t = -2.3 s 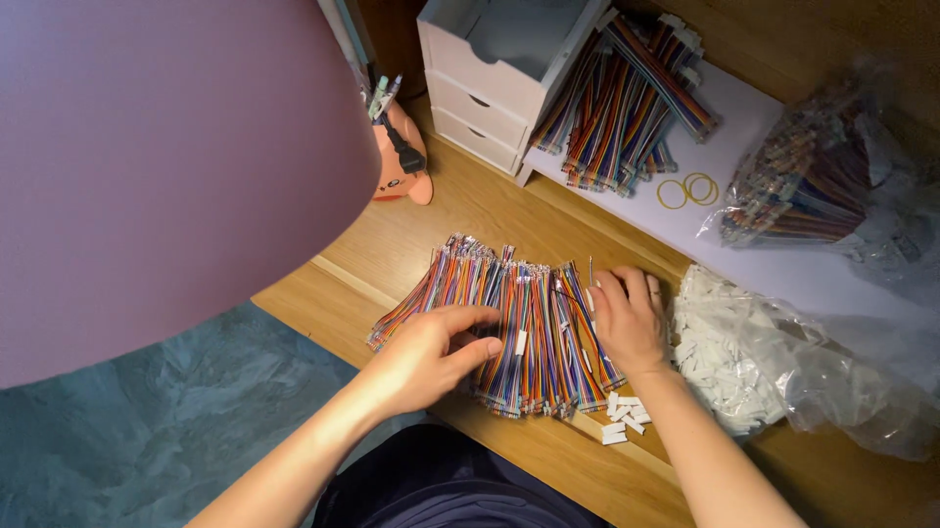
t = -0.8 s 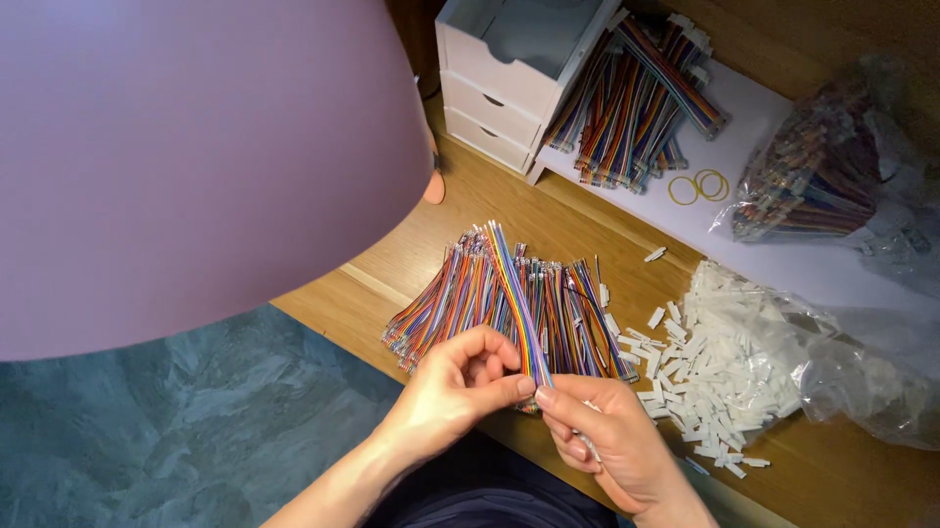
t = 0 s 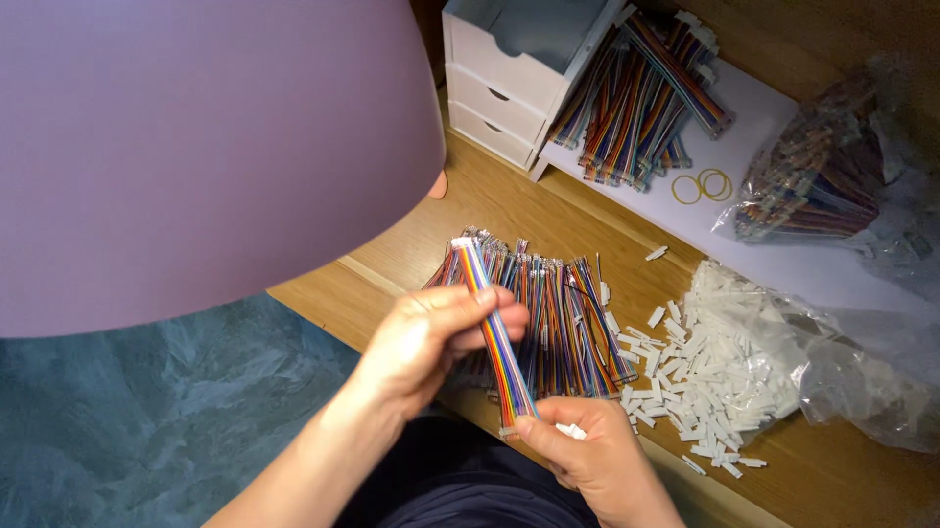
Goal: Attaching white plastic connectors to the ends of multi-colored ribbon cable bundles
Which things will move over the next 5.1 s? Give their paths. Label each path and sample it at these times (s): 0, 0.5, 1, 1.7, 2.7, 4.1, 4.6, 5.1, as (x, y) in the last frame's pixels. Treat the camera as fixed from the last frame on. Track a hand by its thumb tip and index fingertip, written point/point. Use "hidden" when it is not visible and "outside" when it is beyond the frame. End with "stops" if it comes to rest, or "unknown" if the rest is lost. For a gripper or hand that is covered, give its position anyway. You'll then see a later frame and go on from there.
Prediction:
rainbow ribbon cable: (495, 337) (487, 439) (511, 404) (525, 390) (496, 427) (453, 434) stops
handful of white plastic connectors: (570, 431) hidden hidden (595, 432) (569, 416) (602, 444) (606, 434) (598, 422)
left hand: (495, 297)/(511, 300) (560, 389)/(559, 407) (553, 391)/(554, 401) (554, 386)/(563, 397) (532, 425)/(546, 431) (526, 432)/(525, 445) (529, 429)/(521, 438) (528, 424)/(516, 440)
right hand: (516, 424)/(516, 443) (552, 358)/(529, 361) (571, 368)/(583, 427) (568, 368)/(581, 422) (557, 381)/(546, 359) (558, 421)/(540, 413) (552, 420)/(541, 420) (543, 417)/(538, 405)

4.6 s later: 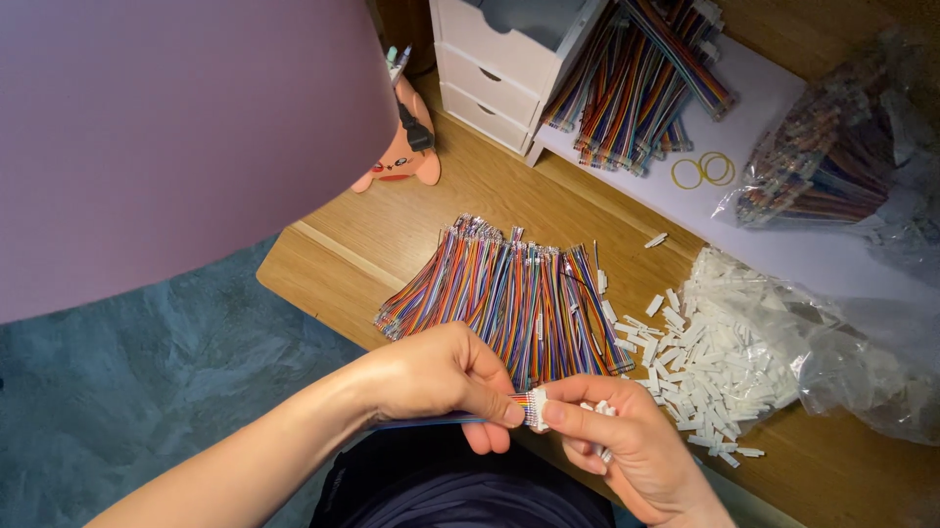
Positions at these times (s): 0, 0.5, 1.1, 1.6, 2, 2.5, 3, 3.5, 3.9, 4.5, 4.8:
rainbow ribbon cable: (448, 418) (447, 421) (478, 414) (444, 425) (477, 411) (437, 401) (436, 400) (445, 382) (458, 384) (629, 115) (629, 115)
handful of white plastic connectors: (599, 425) (592, 413) (592, 417) (597, 427) (598, 421) (583, 410) (580, 409) (591, 427) (601, 430) (624, 392) (585, 401)
white plastic connector: (538, 409) (532, 404) (532, 406) (535, 410) (535, 402) (529, 398) (527, 392) (539, 391) (550, 393) (659, 42) (659, 42)
left hand: (520, 421)/(512, 430) (519, 416)/(507, 431) (516, 414)/(511, 437) (494, 405)/(506, 424) (515, 409)/(507, 433) (521, 398)/(490, 427) (512, 394)/(492, 405) (522, 402)/(501, 401) (520, 411)/(502, 403) (569, 218)/(575, 172) (474, 383)/(466, 348)
right hand: (545, 411)/(534, 411) (536, 407)/(532, 396) (535, 412)/(530, 400) (536, 411)/(526, 403) (539, 403)/(534, 397) (530, 401)/(526, 395) (530, 393)/(525, 390) (541, 395)/(535, 391) (552, 397)/(544, 393) (623, 349)/(600, 343) (567, 352)/(541, 356)

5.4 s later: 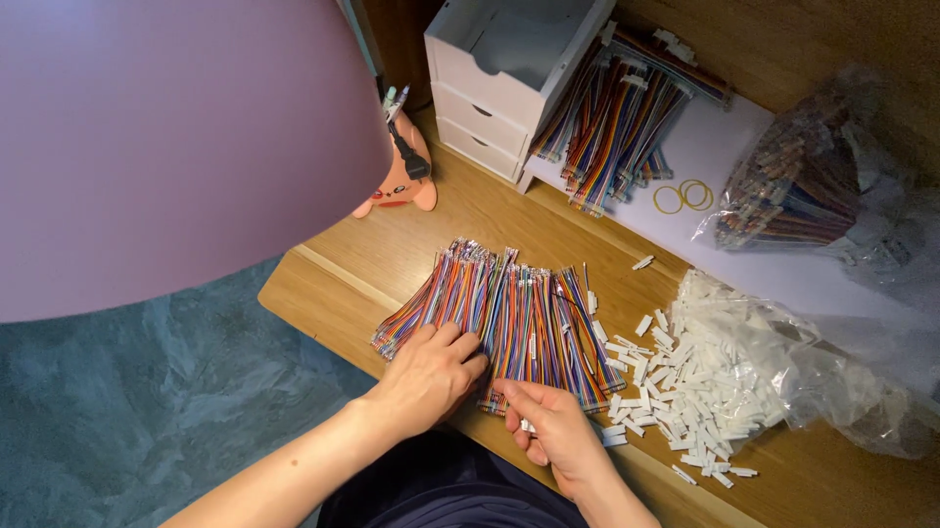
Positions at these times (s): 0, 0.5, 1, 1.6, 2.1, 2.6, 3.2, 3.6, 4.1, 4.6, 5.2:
rainbow ribbon cable: (496, 330) (496, 325) (498, 322) (505, 317) (492, 353) (480, 397) (486, 420) (478, 436) (491, 410) (477, 428) (476, 437)
handful of white plastic connectors: (527, 425) (518, 416) (519, 411) (531, 434) (552, 442) (579, 421) (579, 419) (578, 417) (599, 399) stops
left hand: (478, 376)/(468, 375) (483, 357)/(472, 358) (486, 352)/(476, 349) (489, 395)/(498, 355) (507, 368)/(522, 371) (518, 346)/(528, 359) (540, 383)/(533, 412) (534, 385)/(532, 414) (535, 381)/(514, 410) (535, 382)/(532, 405) (528, 390)/(525, 407)
right hand: (504, 388)/(490, 387) (499, 380)/(488, 367) (498, 371)/(487, 369) (498, 395)/(502, 414) (503, 438)/(512, 465) (549, 367)/(551, 418) (558, 363)/(540, 387) (553, 369)/(536, 372) (549, 366)/(535, 370) (548, 368)/(537, 375) (548, 363)/(541, 378)

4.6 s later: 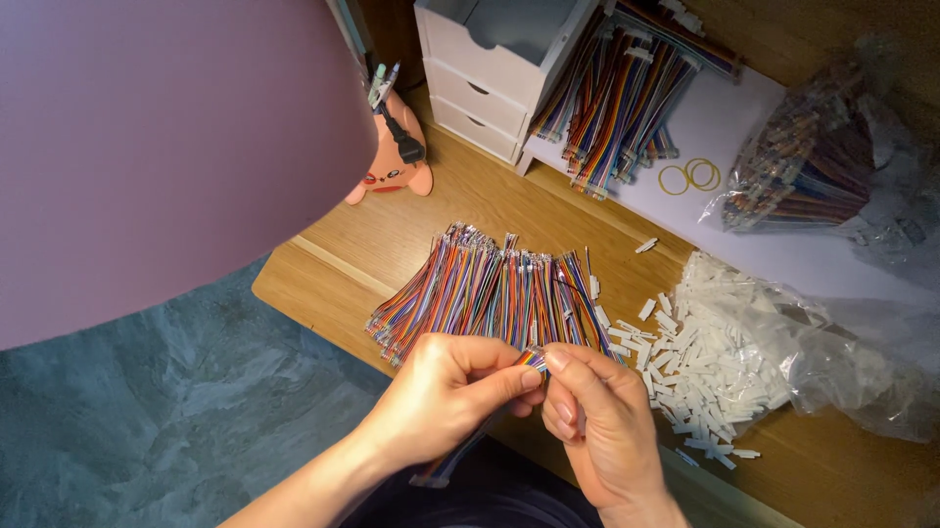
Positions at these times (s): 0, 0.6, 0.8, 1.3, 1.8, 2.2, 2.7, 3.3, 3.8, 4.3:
rainbow ribbon cable: (479, 422) (478, 432) (479, 430) (475, 428) (473, 431) (469, 430) (468, 431) (493, 382) (482, 411) (437, 438)
handful of white plastic connectors: (603, 388) (601, 386) (598, 390) (590, 400) (581, 410) (575, 416) (574, 413) (563, 399) (576, 414) (579, 422)
left hand: (539, 376)/(536, 398) (531, 383)/(529, 401) (531, 381)/(531, 396) (530, 378)/(528, 396) (530, 386)/(530, 397) (528, 385)/(526, 402) (535, 387)/(532, 401) (509, 381)/(511, 395) (515, 402)/(519, 415) (509, 426)/(506, 439)
right hand: (552, 359)/(540, 366) (551, 354)/(544, 368) (549, 355)/(572, 404) (553, 357)/(559, 393) (552, 360)/(573, 412) (550, 364)/(569, 436) (547, 358)/(527, 388) (555, 373)/(530, 349) (521, 420)/(505, 417) (533, 410)/(520, 400)

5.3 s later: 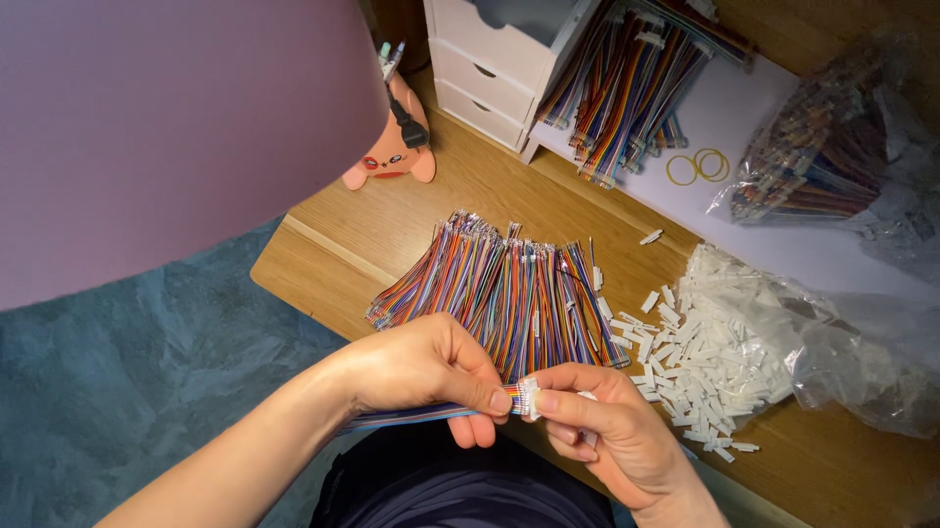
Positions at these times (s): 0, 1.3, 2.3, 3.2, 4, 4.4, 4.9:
rainbow ribbon cable: (435, 412) (436, 410) (462, 407) (468, 404) (432, 403) (462, 411) (460, 399)
left hand: (507, 409)/(498, 426) (511, 403)/(494, 424) (501, 411)/(486, 435) (508, 400)/(494, 427) (503, 394)/(469, 407) (496, 391)/(479, 412) (506, 408)/(480, 425)
right hand: (539, 403)/(528, 392) (526, 398)/(524, 386) (515, 401)/(514, 399) (526, 395)/(521, 390) (521, 387)/(514, 383) (527, 396)/(522, 392) (527, 391)/(523, 387)

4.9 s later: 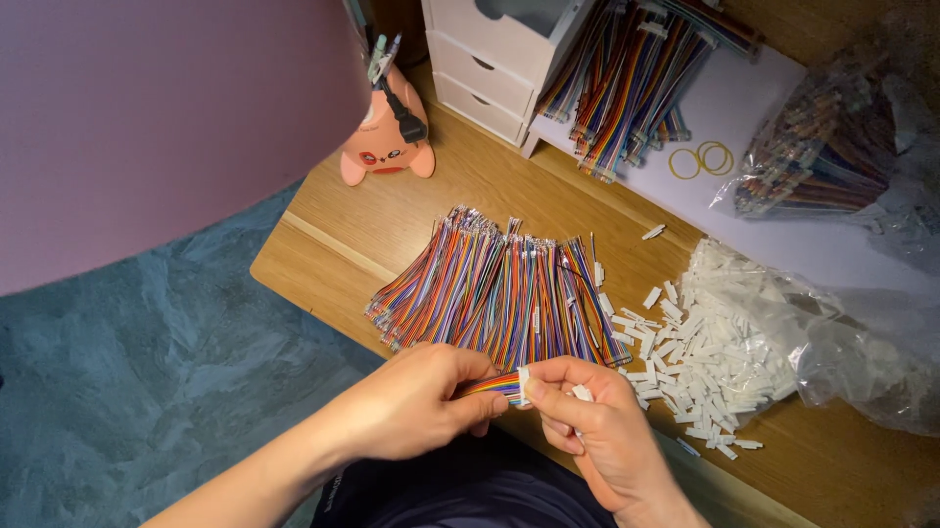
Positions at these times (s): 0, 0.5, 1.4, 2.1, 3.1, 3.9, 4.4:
rainbow ribbon cable: (458, 393) (507, 349) (671, 109) stops
rainbow ribbon cable: hidden hidden hidden (467, 330) (449, 430) (501, 386) (494, 422)
handful of white plastic connectors: (582, 395) (631, 400) (563, 395) (540, 422) hidden (574, 412) (557, 406)
white plastic connector: (523, 384) (594, 338) (689, 29) stops
left hand: (506, 402)/(479, 420) (466, 360)/(443, 387) (460, 352)/(449, 345) (495, 371)/(507, 378) (511, 380)/(514, 399) (527, 379)/(536, 386) (512, 429)/(528, 432)
right hand: (527, 386)/(523, 381) (604, 347)/(593, 337) (545, 353)/(526, 344) (488, 416)/(511, 449) (531, 343)/(544, 415) (566, 338)/(507, 342) (535, 391)/(522, 355)

